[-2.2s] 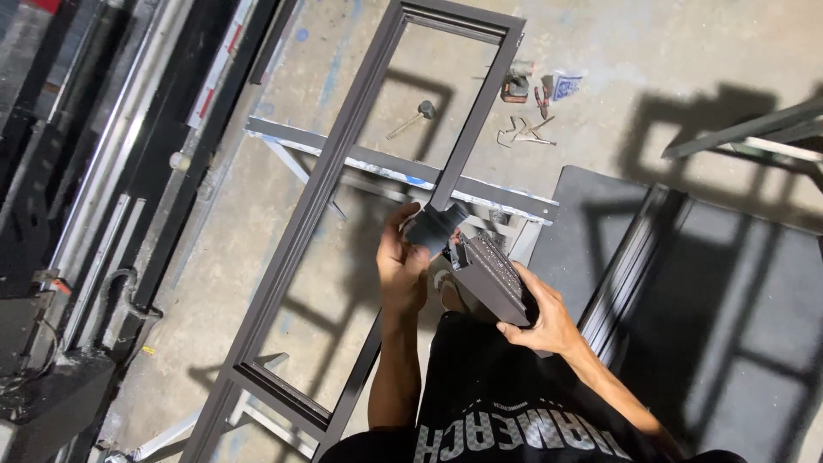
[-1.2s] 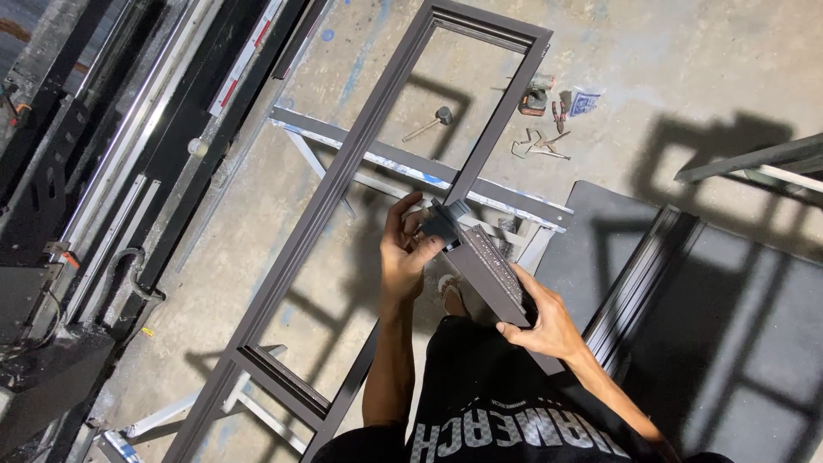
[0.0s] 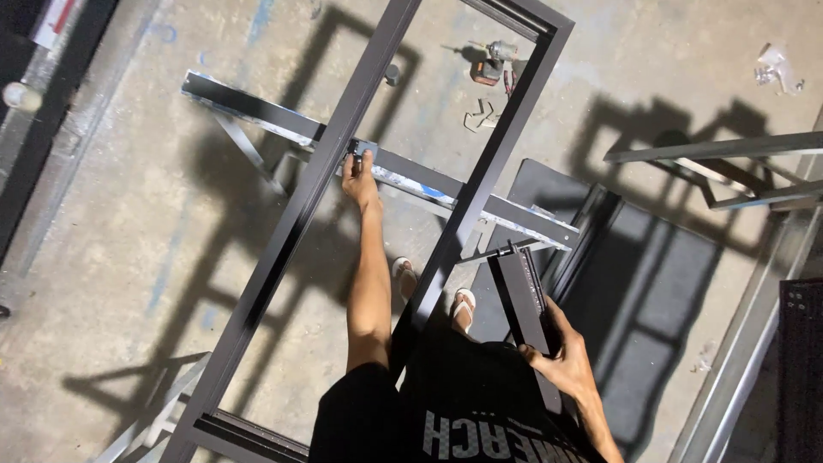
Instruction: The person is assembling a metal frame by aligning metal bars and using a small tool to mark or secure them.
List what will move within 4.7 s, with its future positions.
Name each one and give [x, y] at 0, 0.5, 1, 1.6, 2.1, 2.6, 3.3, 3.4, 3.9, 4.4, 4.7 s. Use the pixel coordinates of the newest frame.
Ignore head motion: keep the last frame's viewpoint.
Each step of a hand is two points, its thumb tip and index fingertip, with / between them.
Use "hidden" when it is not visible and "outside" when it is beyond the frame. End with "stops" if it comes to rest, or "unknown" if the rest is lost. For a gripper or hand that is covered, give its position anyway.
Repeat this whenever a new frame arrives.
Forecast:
short dark metal bar: [527, 315] [504, 315] [463, 329] outside outside outside outside outside outside outside outside
small gray metal profile piece: [364, 152] [360, 152] [365, 132] [365, 132] [365, 132] [365, 132] hidden hidden hidden hidden hidden
left hand: [368, 153]/[354, 155] [349, 157]/[347, 158] [407, 358]/[411, 348] outside outside outside outside outside outside outside outside
right hand: [523, 348]/[544, 294] [501, 350]/[521, 295] [460, 362]/[467, 311] outside outside outside outside outside outside outside outside

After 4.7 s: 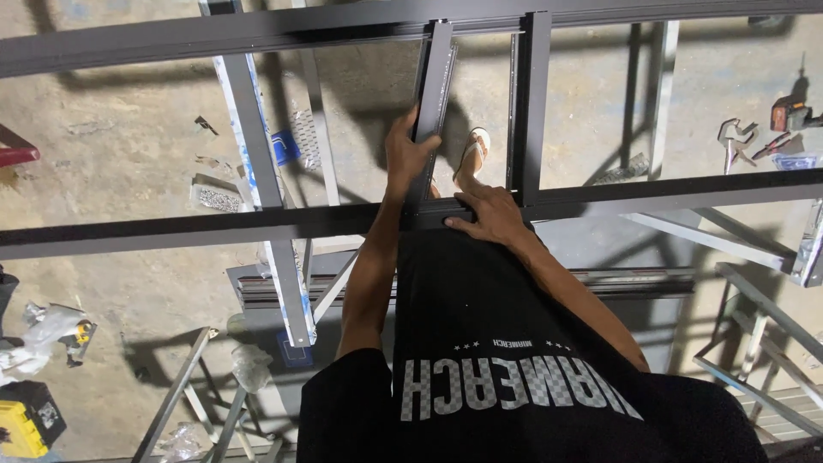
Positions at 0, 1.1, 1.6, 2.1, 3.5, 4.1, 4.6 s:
short dark metal bar: [427, 118] [444, 120] [454, 123] [446, 119] [426, 117] [441, 88] [436, 103]
left hand: [444, 141]/[419, 106] [464, 135]/[432, 105] [466, 154]/[420, 138] [407, 183]/[387, 176] [388, 195]/[384, 196] [393, 191]/[378, 179] [395, 196]/[362, 169]
right hand: [445, 221]/[455, 193] [451, 221]/[475, 172] [448, 235]/[460, 177] [423, 155]/[454, 127] [397, 76]/[438, 60] [397, 93]/[429, 61] [368, 101]/[413, 62]

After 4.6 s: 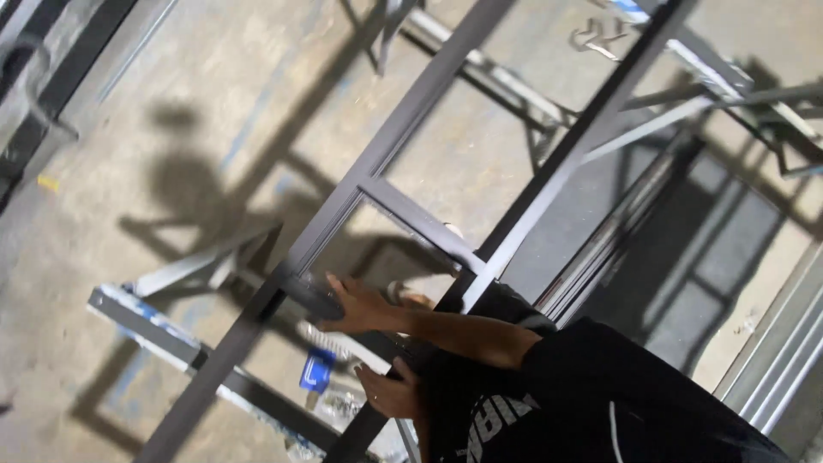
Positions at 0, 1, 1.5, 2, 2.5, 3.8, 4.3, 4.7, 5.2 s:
thin metal hex key: hidden hidden hidden hidden outside [723, 27] outside outside outside
left hand: [398, 360]/[363, 363] [722, 288]/[710, 306] [678, 174]/[646, 186] [782, 256]/[751, 253] outside/[812, 339] outside outside outside/[533, 21] [546, 2]/[523, 16]
right hand: [323, 327]/[330, 272] [690, 276]/[680, 272] [722, 277]/[714, 275] outside outside [739, 42]/[721, 39] outside [598, 12]/[591, 12] outside

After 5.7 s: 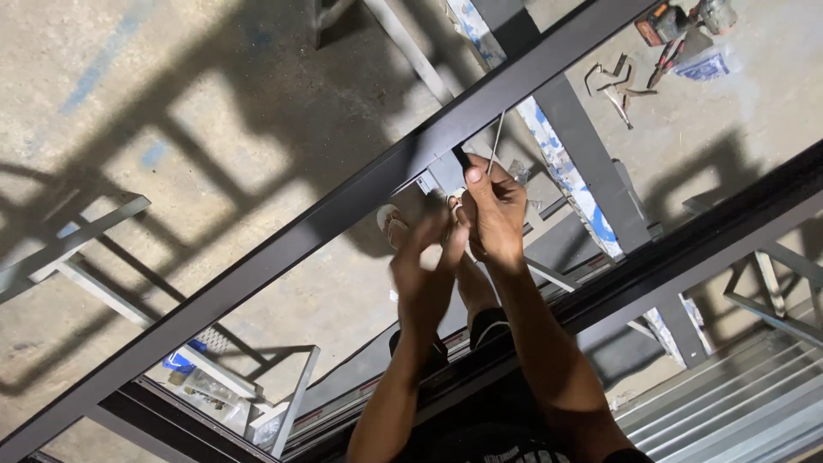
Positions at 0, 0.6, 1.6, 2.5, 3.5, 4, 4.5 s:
thin metal hex key: [494, 150] [495, 144] [491, 142] [490, 144] [483, 144] [484, 144] [472, 164]
left hand: [461, 228]/[440, 211] [464, 167]/[409, 123] [461, 167]/[409, 126] [449, 182]/[400, 133] [444, 175]/[401, 130] stops
right hand: [475, 169]/[464, 164] [470, 162]/[458, 158] [467, 161]/[457, 158] [462, 164]/[457, 155] [455, 171]/[455, 170] [457, 168]/[453, 171] [478, 162]/[454, 169]

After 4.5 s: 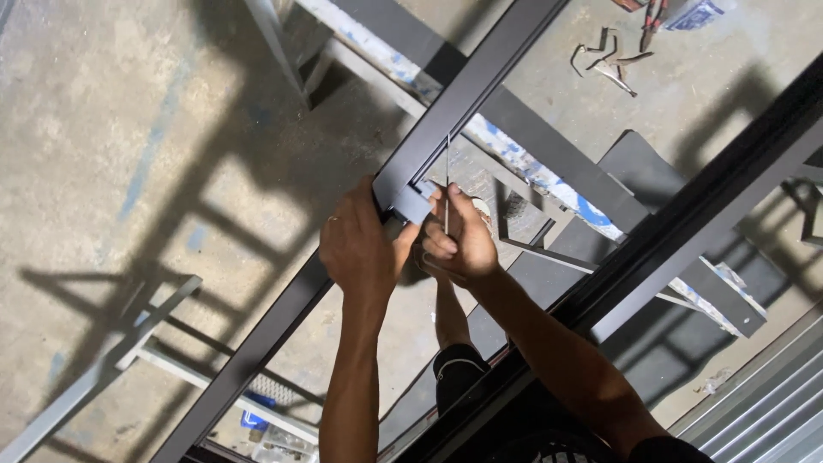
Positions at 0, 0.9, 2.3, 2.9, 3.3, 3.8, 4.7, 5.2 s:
thin metal hex key: [447, 189] [454, 186] [452, 190] [454, 181] [452, 174] [456, 174] [463, 206] [465, 210]
left hand: [421, 208]/[366, 182] [430, 208]/[372, 183] [419, 238]/[368, 183] [433, 210]/[373, 183] [431, 230]/[378, 173] [424, 201]/[408, 172] [411, 206]/[404, 154] [413, 217]/[410, 154]
right hand: [452, 187]/[432, 197] [434, 200]/[423, 205] [435, 198]/[428, 211] [443, 198]/[424, 213] [438, 203]/[429, 214] [446, 201]/[440, 216] [435, 224]/[433, 207] [423, 226]/[428, 209]

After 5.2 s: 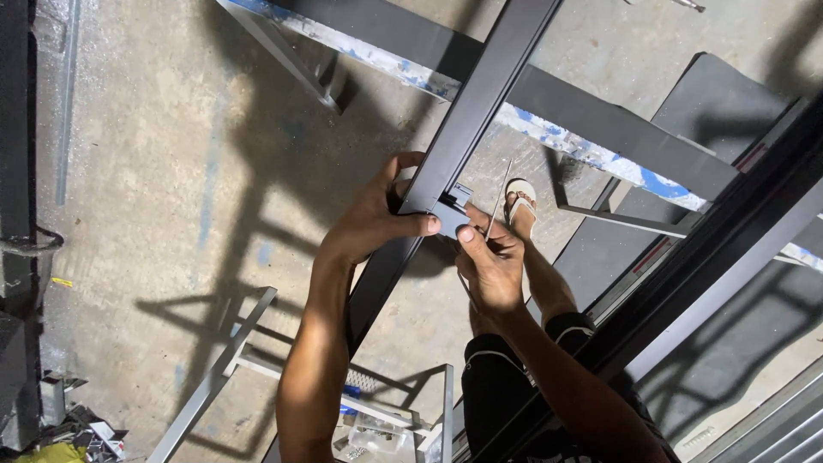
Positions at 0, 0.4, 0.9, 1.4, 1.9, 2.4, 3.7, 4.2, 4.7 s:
thin metal hex key: [496, 206] [500, 205] [501, 204] [501, 205] [500, 202] [498, 202] [518, 184] [499, 183] [483, 218]
left hand: [437, 229]/[426, 160] [438, 224]/[428, 163] [440, 215]/[430, 157] [443, 217]/[433, 165] [445, 215]/[432, 165] [443, 212]/[429, 160] stops
right hand: [454, 231]/[457, 210] [459, 229]/[462, 209] [465, 224]/[468, 204] [463, 220]/[466, 201] [468, 224]/[467, 207] [463, 229]/[464, 211] [514, 204]/[498, 203] [498, 192]/[485, 197] [485, 205]/[475, 210]

